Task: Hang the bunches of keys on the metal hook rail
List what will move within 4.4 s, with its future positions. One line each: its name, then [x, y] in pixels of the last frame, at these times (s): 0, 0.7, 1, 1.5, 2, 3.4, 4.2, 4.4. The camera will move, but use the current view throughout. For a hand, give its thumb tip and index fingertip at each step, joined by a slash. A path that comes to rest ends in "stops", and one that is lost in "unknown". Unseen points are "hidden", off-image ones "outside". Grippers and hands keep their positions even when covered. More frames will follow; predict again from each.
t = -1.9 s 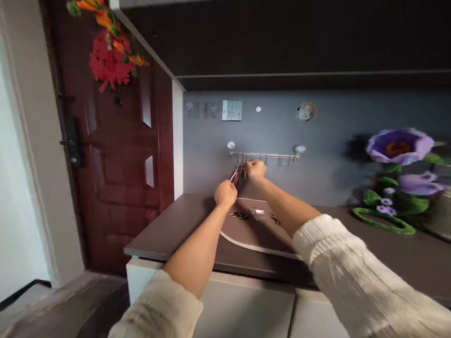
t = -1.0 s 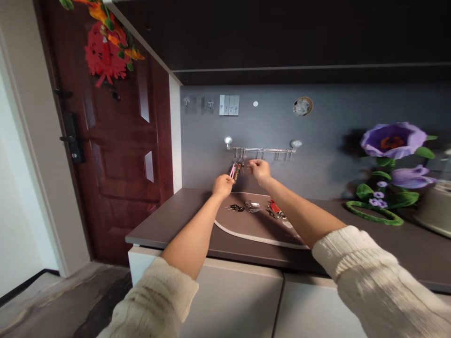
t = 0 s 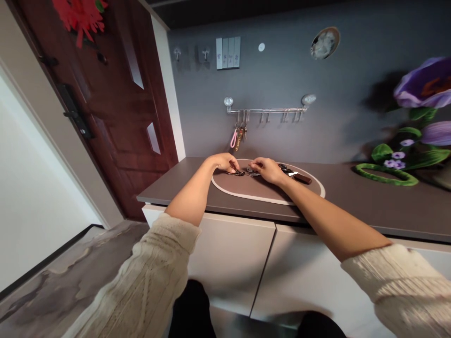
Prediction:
black-headed key bunch: [238, 172] [238, 170] [244, 164] [249, 161] [252, 161] [246, 128] stops
left hand: [234, 174]/[239, 171] [243, 165]/[243, 165] [247, 155]/[246, 155] [251, 153]/[249, 152] [255, 154]/[253, 153] [240, 147]/[242, 150] stops
right hand: [251, 165]/[249, 167] [251, 166]/[248, 169] [252, 161]/[250, 161] [252, 156]/[253, 159] [254, 155]/[256, 158] [252, 121]/[249, 123] [253, 126]/[252, 128] [255, 126]/[253, 128]

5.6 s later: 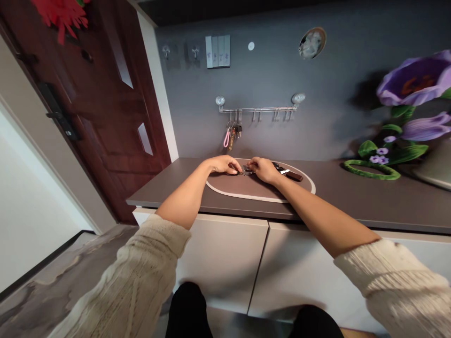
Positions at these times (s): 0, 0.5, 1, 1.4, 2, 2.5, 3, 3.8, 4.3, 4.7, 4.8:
black-headed key bunch: [235, 172] [232, 173] [237, 164] [241, 160] [243, 161] [246, 153] [247, 128] [245, 122] [243, 126] stops
left hand: [237, 173]/[240, 170] [237, 172]/[237, 171] [240, 156]/[238, 157] [243, 153]/[240, 154] [246, 155]/[243, 155] [244, 149]/[243, 151] [235, 153]/[238, 155] stops
right hand: [250, 166]/[246, 166] [250, 166]/[246, 166] [248, 164]/[246, 161] [246, 158]/[245, 158] [246, 156]/[248, 158] [249, 147]/[250, 150] [251, 122]/[250, 125] [248, 120]/[245, 120] unknown

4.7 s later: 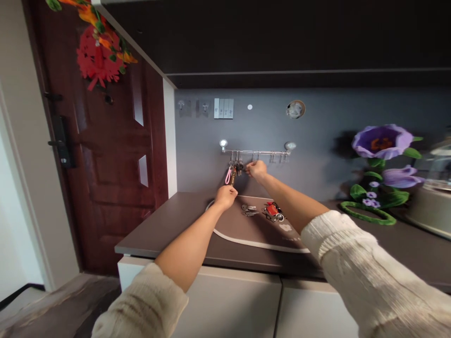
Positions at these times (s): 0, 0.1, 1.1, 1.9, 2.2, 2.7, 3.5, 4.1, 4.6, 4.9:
silver key bunch: [249, 208] [249, 208] [249, 208] [245, 209] [244, 207] [247, 204] [254, 198] [258, 174] [254, 171] [252, 169]
left hand: [236, 193]/[238, 195] [236, 193]/[238, 195] [241, 203]/[245, 201] [239, 204]/[242, 205] [240, 202]/[243, 203] [245, 195]/[246, 194] [247, 190]/[247, 191] [245, 194]/[246, 197] stops
right hand: [248, 168]/[245, 168] [249, 168]/[246, 169] [257, 202]/[252, 201] [255, 205]/[250, 205] [253, 205]/[249, 205] [249, 199]/[248, 200] [255, 192]/[255, 195] [258, 172]/[258, 175] unknown

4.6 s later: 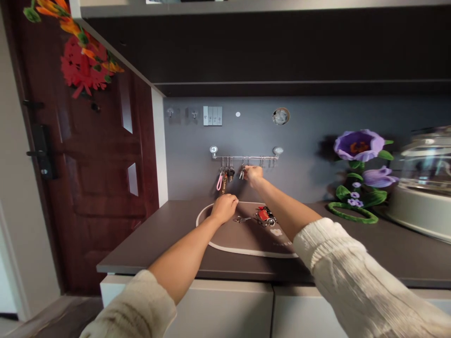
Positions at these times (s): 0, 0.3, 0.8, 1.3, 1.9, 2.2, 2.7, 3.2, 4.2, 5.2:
small silver key on ring: [242, 219] [242, 219] [242, 219] [242, 219] [242, 219] [242, 219] [239, 218] [239, 208] [244, 206] [253, 180]
left hand: [237, 200]/[238, 204] [237, 200]/[237, 203] [236, 199]/[237, 202] [236, 199]/[237, 201] [240, 209]/[239, 209] [239, 219]/[237, 218] [237, 219]/[236, 218] [238, 209]/[236, 207] [244, 202]/[242, 201] [241, 204]/[243, 208]

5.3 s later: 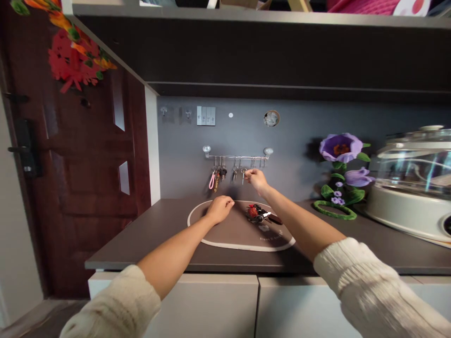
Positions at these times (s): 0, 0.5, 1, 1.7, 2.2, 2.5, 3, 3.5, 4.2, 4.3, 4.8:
keys with red strap: [252, 208] [252, 208] [252, 208] [252, 208] [252, 208] [252, 208] [249, 210] [249, 210] [246, 198] stops
left hand: [233, 202]/[234, 206] [233, 203]/[235, 206] [233, 203]/[235, 206] [231, 202]/[233, 204] [245, 208]/[247, 209] [246, 208]/[247, 208] [245, 202]/[248, 202] [247, 205]/[248, 206] [242, 195]/[245, 196] [242, 195]/[245, 195] [241, 191]/[243, 190]
right hand: [246, 174]/[245, 174] [243, 167]/[242, 166] [243, 171]/[242, 171] [248, 174]/[248, 175] [255, 195]/[255, 197] [259, 204]/[257, 203] [263, 207]/[258, 204] stops

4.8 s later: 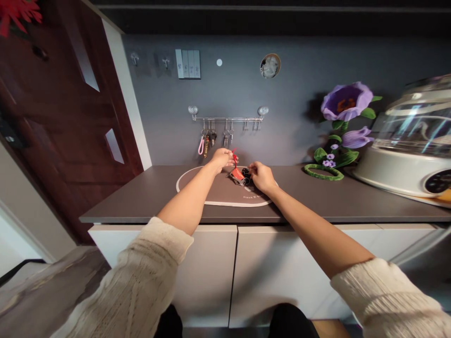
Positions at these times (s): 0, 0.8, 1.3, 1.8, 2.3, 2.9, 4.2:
keys with red strap: [235, 160] [236, 156] [240, 154] [242, 154] [241, 153] [248, 154] [244, 145]
left hand: [232, 155]/[234, 154] [231, 150]/[230, 146] [232, 146]/[231, 143] [234, 146]/[234, 144] [230, 149]/[229, 143] [237, 156]/[237, 154] [233, 147]/[235, 147]
right hand: [252, 170]/[247, 168] [251, 169]/[247, 168] [247, 165]/[245, 166] [245, 164]/[245, 167] [252, 157]/[252, 161] [253, 143]/[253, 146] [246, 134]/[246, 135]

